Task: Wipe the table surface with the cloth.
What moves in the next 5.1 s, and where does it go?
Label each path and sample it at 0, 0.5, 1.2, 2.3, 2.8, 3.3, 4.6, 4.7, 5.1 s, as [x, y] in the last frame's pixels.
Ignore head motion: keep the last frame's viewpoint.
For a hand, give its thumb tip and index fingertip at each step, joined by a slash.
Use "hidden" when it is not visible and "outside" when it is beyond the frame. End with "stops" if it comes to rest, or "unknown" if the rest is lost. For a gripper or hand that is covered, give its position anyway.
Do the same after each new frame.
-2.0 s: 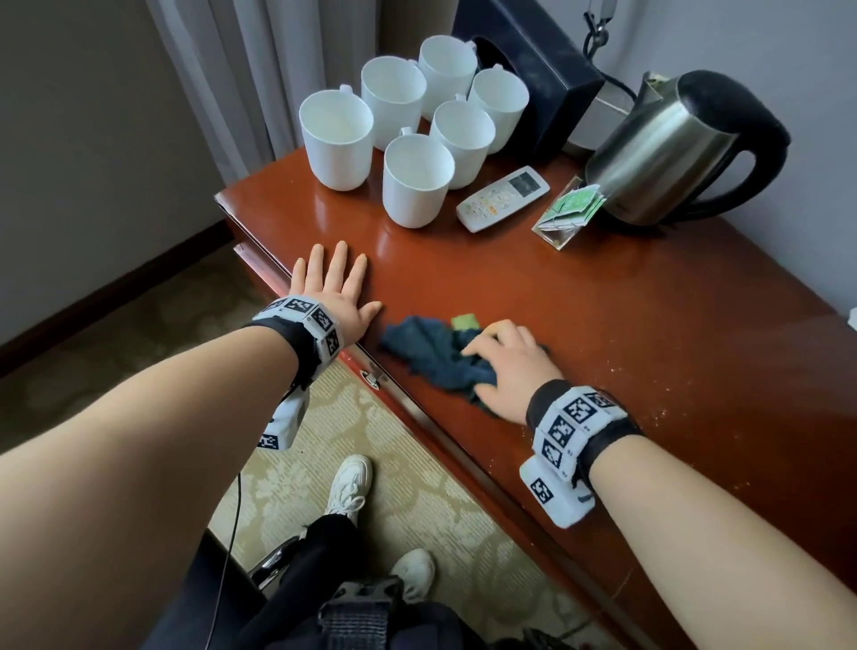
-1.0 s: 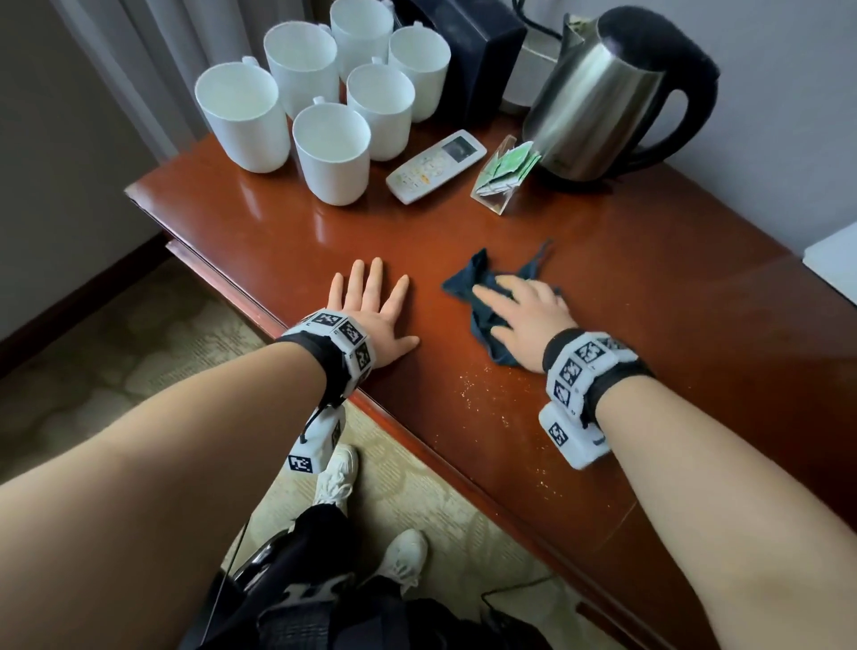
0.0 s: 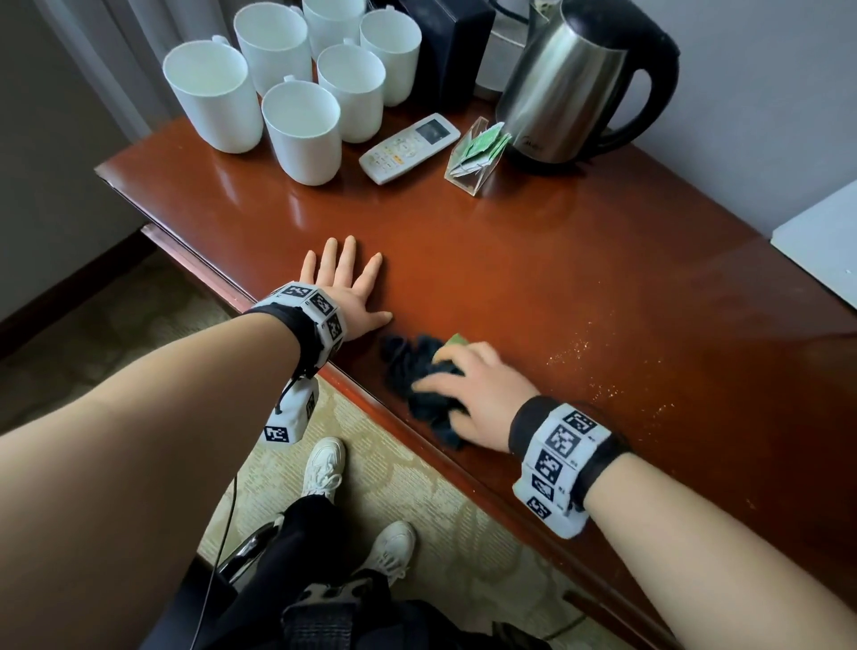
dark teal cloth: [423, 382] [471, 338] [501, 361] [521, 352] [587, 343] [589, 587] [587, 387] [596, 401] [554, 338]
left hand: [391, 315]/[380, 255] [388, 317]/[377, 270] [405, 337]/[390, 289] [462, 350]/[461, 303] [470, 376]/[465, 326] [479, 407]/[466, 358] [502, 409]/[468, 359] [502, 411]/[469, 361] [493, 349]/[478, 295]
right hand: [450, 404]/[408, 380] [479, 344]/[468, 312] [492, 368]/[491, 327] [532, 386]/[523, 357] [602, 362]/[591, 332] [616, 577]/[576, 562] [624, 432]/[596, 406] [608, 471]/[579, 438] [582, 371]/[548, 340]

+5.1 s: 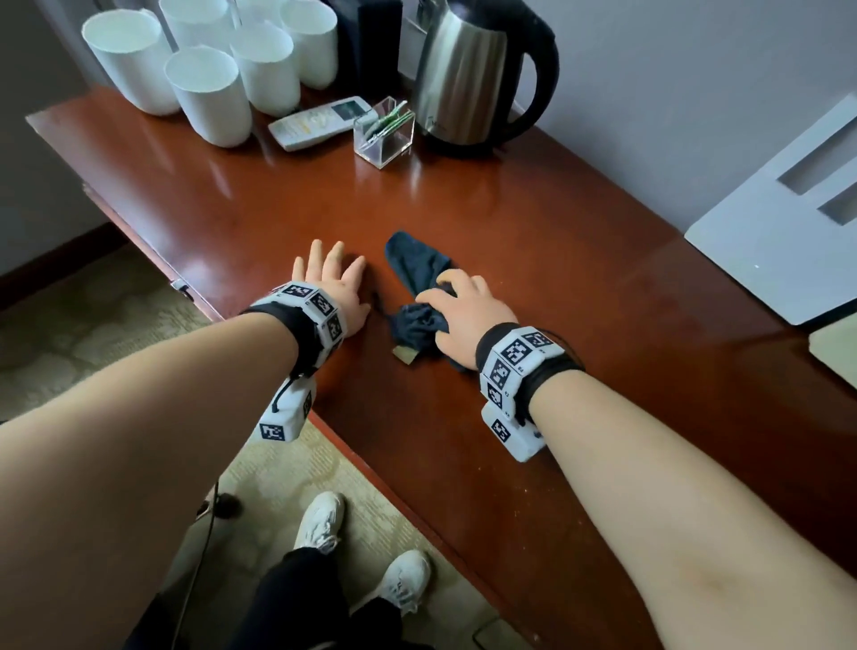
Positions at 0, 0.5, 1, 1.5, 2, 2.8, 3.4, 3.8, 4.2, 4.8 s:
dark teal cloth: [419, 292] [490, 248] [438, 211] [375, 188] [416, 284] [464, 373] [524, 505] [524, 472] outside [595, 566]
left hand: [367, 304]/[360, 253] [375, 262]/[366, 218] [338, 269]/[301, 189] [336, 270]/[300, 189] [336, 269]/[300, 187] [356, 282]/[355, 233] [441, 414]/[439, 359] [440, 418]/[438, 365] [483, 477]/[479, 416] [495, 485]/[488, 422]
right hand: [443, 326]/[417, 296] [496, 272]/[496, 256] [411, 206]/[440, 179] [348, 211]/[350, 186] [394, 290]/[402, 263] [469, 382]/[461, 339] [546, 493]/[527, 444] [509, 512]/[497, 458] outside/[627, 644] [567, 619]/[567, 552]

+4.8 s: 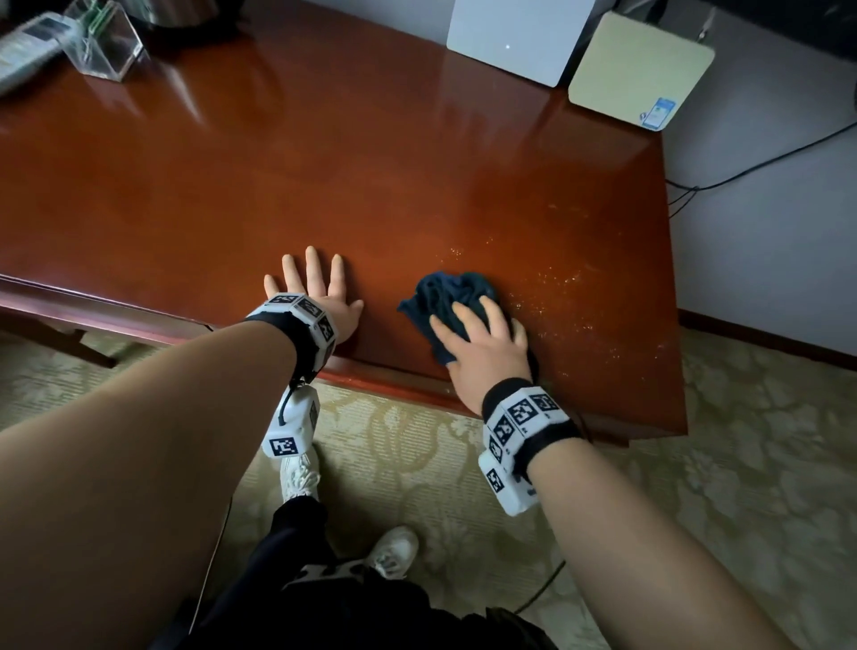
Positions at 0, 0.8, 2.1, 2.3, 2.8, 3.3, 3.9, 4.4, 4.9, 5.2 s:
dark teal cloth: [453, 308] [518, 347] [527, 308] [621, 313] [550, 284] [644, 340] [386, 224] [594, 253] [453, 208] [647, 218]
left hand: [360, 298]/[336, 256] [427, 318]/[415, 272] [438, 314]/[420, 271] [437, 314]/[418, 269] [439, 313]/[419, 269] [441, 312]/[422, 267] [358, 261]/[330, 198] [404, 265]/[377, 198] [434, 272]/[391, 201] [466, 268]/[416, 205]
right hand: [449, 354]/[432, 312] [551, 353]/[526, 321] [501, 348]/[499, 310] [593, 346]/[598, 314] [525, 338]/[513, 299] [674, 374]/[669, 353] [396, 246]/[402, 205] [602, 299]/[592, 262] [502, 238]/[462, 204] [672, 253]/[656, 221]

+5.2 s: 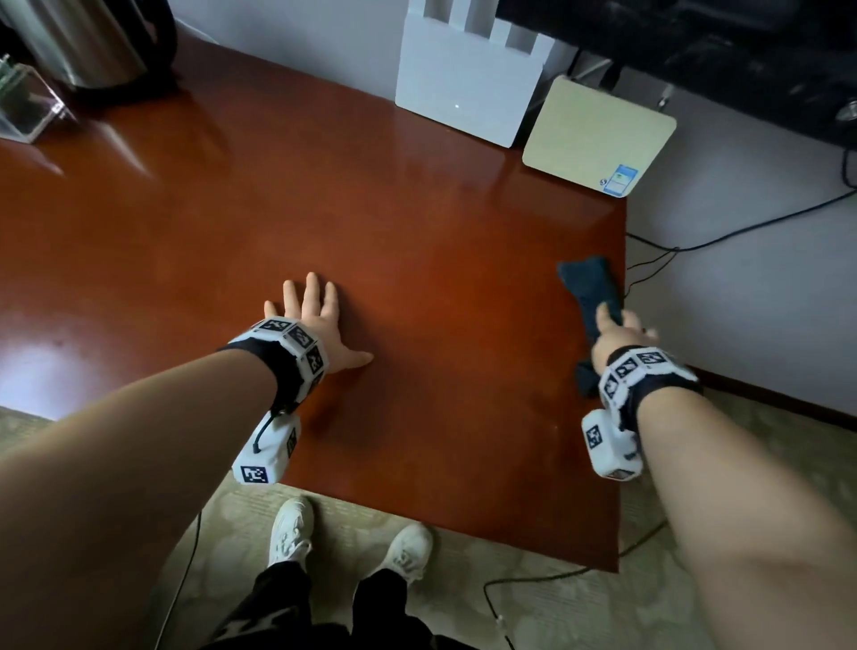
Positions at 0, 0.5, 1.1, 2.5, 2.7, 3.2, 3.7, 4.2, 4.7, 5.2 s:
dark teal cloth: [592, 303] [430, 297] [433, 309] [602, 519] [547, 440] [336, 351] [363, 297] [462, 338] [570, 387] [505, 364]
left hand: [375, 357]/[330, 282] [402, 374]/[359, 291] [404, 375]/[362, 293] [332, 454]/[335, 368] [307, 445]/[306, 348] [226, 417]/[202, 329] [260, 384]/[226, 294] [270, 375]/[230, 289] [343, 405]/[328, 311] [285, 376]/[284, 311]
right hand: [616, 347]/[604, 305] [469, 317]/[441, 288] [456, 338]/[451, 299] [595, 528]/[610, 498] [523, 446]/[572, 393] [259, 413]/[259, 337] [309, 316]/[321, 267] [426, 344]/[459, 291] [546, 396]/[567, 358] [486, 341]/[506, 299]

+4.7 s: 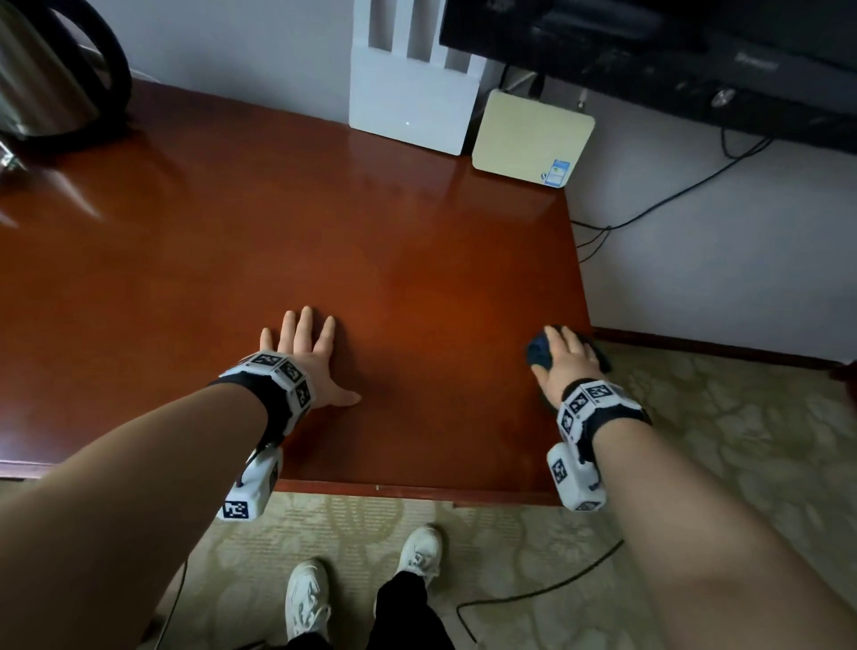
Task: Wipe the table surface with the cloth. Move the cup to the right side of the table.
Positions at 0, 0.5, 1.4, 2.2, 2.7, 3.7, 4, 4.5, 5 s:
dark teal cloth: [552, 351] [498, 338] [30, 321] outside outside outside stops
left hand: [361, 399]/[330, 318] [308, 379]/[292, 322] outside outside outside outside outside outside outside
right hand: [536, 361]/[546, 326] [485, 315]/[493, 278] outside outside outside outside outside outside outside

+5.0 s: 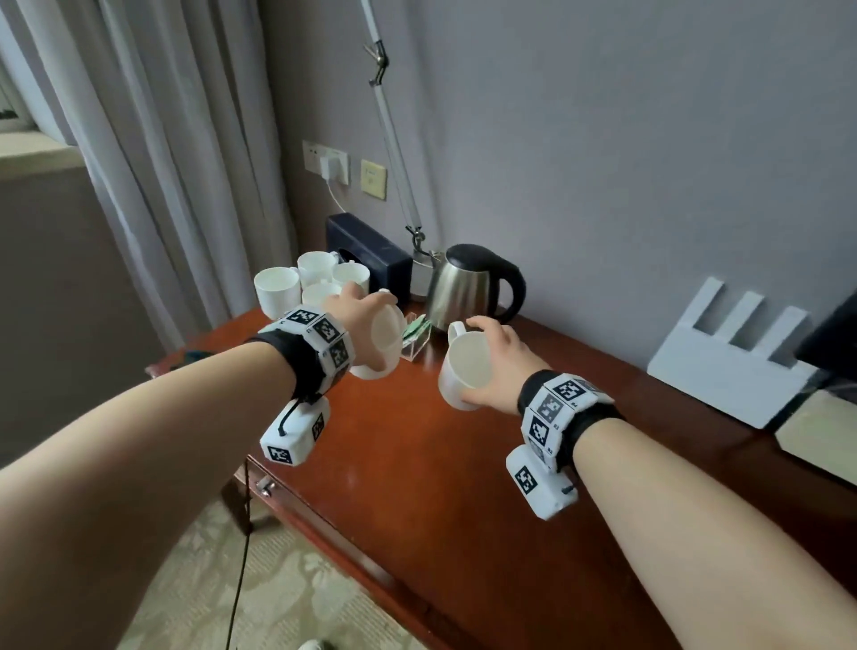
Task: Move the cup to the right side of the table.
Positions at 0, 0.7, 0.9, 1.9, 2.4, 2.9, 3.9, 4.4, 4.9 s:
white cup: [379, 340] [723, 473] [784, 503] [826, 491] [831, 486] outside stops
white cup: [467, 370] outside outside outside outside outside stops
left hand: [385, 366]/[391, 300] [754, 510]/[784, 437] [825, 538]/[847, 462] outside outside [821, 470]/[810, 388] [372, 368]/[363, 327] [294, 295]/[289, 264] [282, 291]/[297, 267]
right hand: [462, 392]/[468, 322] outside outside outside outside [837, 462]/[850, 404] [442, 370]/[443, 323] [362, 315]/[370, 283] [296, 306]/[329, 276]

